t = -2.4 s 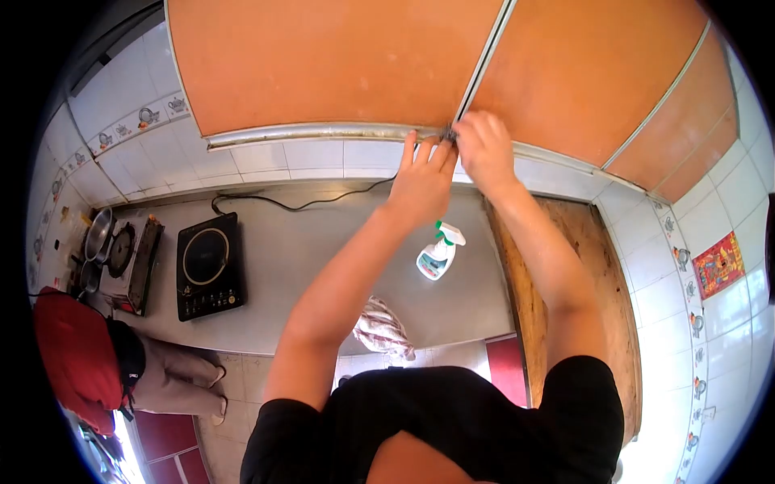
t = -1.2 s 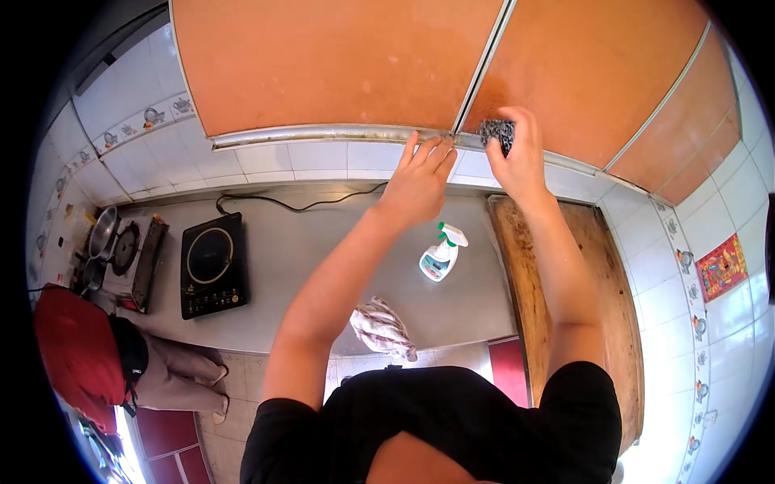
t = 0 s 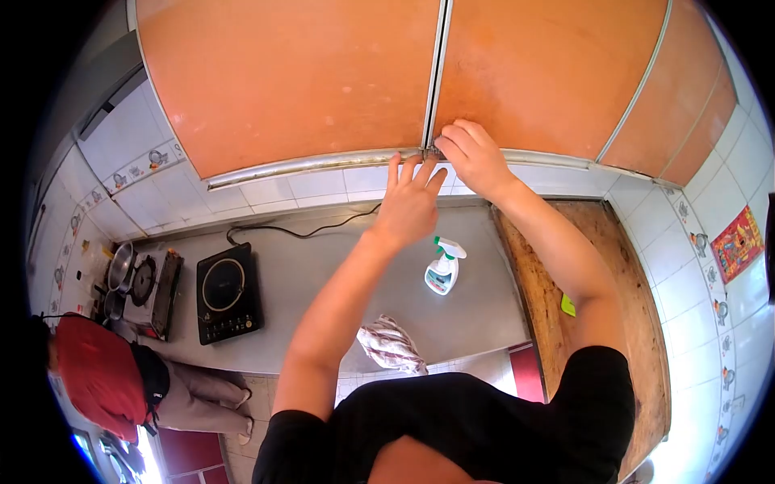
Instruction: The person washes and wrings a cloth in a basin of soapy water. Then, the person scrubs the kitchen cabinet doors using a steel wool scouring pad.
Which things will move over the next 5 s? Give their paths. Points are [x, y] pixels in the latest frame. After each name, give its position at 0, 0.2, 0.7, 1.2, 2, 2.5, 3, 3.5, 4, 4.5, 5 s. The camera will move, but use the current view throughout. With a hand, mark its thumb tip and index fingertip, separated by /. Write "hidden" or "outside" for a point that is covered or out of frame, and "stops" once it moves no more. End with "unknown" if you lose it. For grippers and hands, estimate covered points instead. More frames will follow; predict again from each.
steel wool scouring pad: [436, 151] [451, 85] [458, 153] [431, 153] [464, 108] [435, 154] [481, 56] [433, 152] [446, 152] [439, 152] [433, 154]
right hand: [445, 147]/[438, 140] [455, 104]/[449, 89] [463, 156]/[459, 144] [442, 152]/[437, 143] [470, 115]/[470, 101] [445, 152]/[441, 141] [479, 80]/[478, 68] [443, 155]/[437, 142] [453, 155]/[448, 142] [451, 157]/[446, 145] [445, 157]/[441, 144]

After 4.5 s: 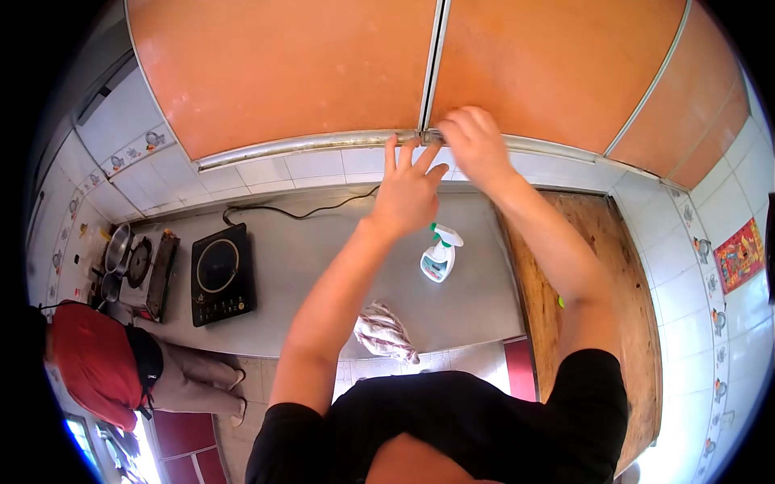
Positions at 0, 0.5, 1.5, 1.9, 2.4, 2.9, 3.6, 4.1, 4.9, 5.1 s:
steel wool scouring pad: [436, 136] [429, 137] [429, 126] [438, 115] [447, 95] [437, 131] [437, 106] [432, 131] [444, 123] [575, 127]
right hand: [449, 141]/[444, 128] [443, 140]/[439, 127] [441, 126]/[437, 114] [447, 120]/[444, 107] [454, 107]/[450, 93] [448, 127]/[443, 113] [446, 121]/[443, 106] [446, 133]/[440, 123] [451, 130]/[447, 129] [571, 126]/[573, 122]

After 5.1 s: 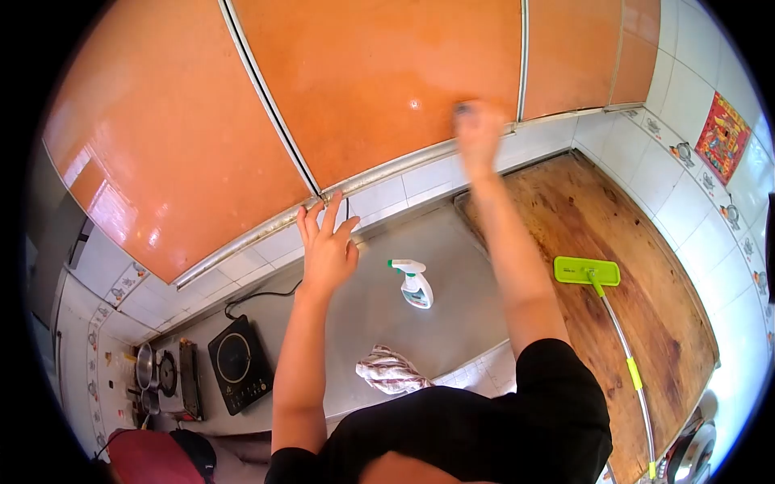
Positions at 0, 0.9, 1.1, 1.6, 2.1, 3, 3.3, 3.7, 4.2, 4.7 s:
steel wool scouring pad: [464, 111] [505, 50] [503, 54] [497, 27] [493, 31] outside [506, 100] [511, 65] [506, 123] [468, 118]
right hand: [459, 113]/[460, 108] [502, 54]/[513, 40] [501, 60]/[507, 45] [496, 28]/[497, 13] [494, 33]/[496, 22] outside [506, 89]/[507, 74] [504, 66]/[509, 50] [504, 125]/[506, 114] [467, 122]/[471, 112]

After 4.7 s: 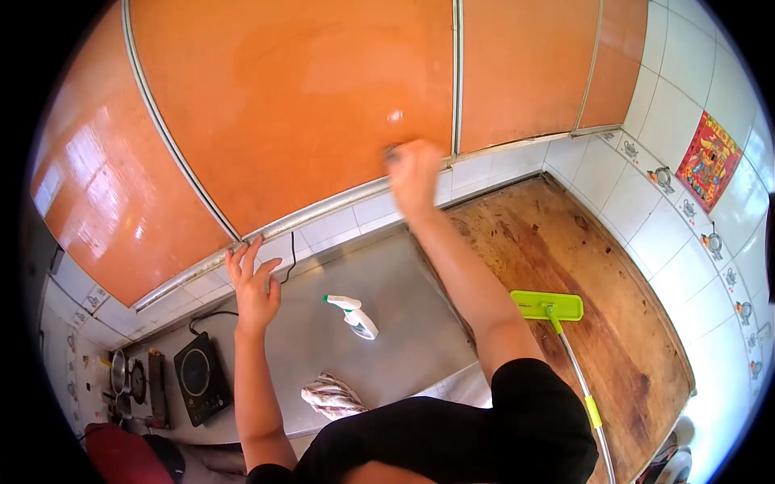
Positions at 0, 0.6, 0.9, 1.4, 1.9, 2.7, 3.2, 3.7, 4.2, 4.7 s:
steel wool scouring pad: [392, 156] [410, 154] [425, 137] [266, 64] [253, 64] [333, 5] [336, 52] [423, 97] [359, 221] [397, 265]
left hand: [267, 278]/[275, 264] [269, 280]/[277, 264] [269, 281]/[277, 266] [269, 285]/[275, 270] [269, 282]/[275, 266] [270, 282]/[275, 266] [268, 283]/[275, 268] [268, 281]/[274, 266] [355, 245]/[330, 218] [392, 265]/[385, 251]
right hand: [392, 160]/[396, 150] [407, 155]/[411, 150] [423, 136]/[428, 130] [266, 65]/[276, 61] [285, 29]/[304, 41] [333, 10]/[342, 18] [332, 56]/[344, 36] [415, 119]/[425, 83] [373, 196]/[353, 210] [393, 268]/[404, 258]

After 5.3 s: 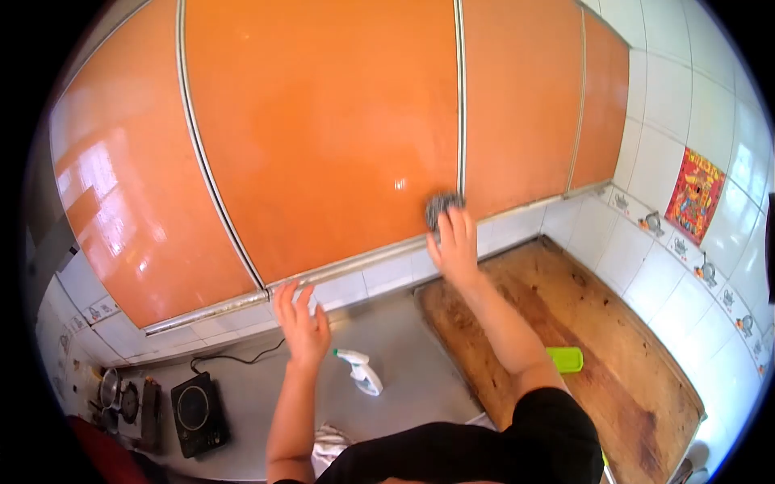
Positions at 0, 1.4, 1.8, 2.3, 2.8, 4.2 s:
steel wool scouring pad: [443, 211] outside outside outside outside outside
left hand: [316, 308]/[309, 287] [298, 322]/[286, 291] [300, 319]/[289, 289] stops
right hand: [433, 236]/[440, 214] outside outside outside outside outside

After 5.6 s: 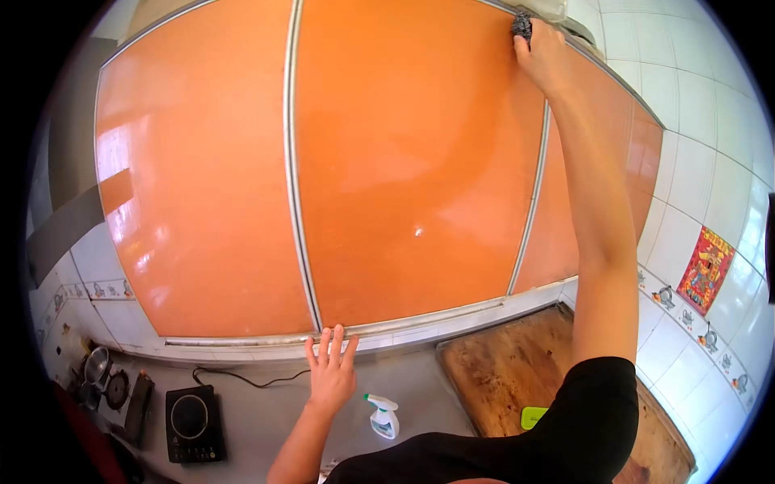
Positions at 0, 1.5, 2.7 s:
steel wool scouring pad: [522, 27] [563, 22] [468, 2]
right hand: [528, 34]/[537, 27] [556, 22]/[566, 27] [459, 1]/outside

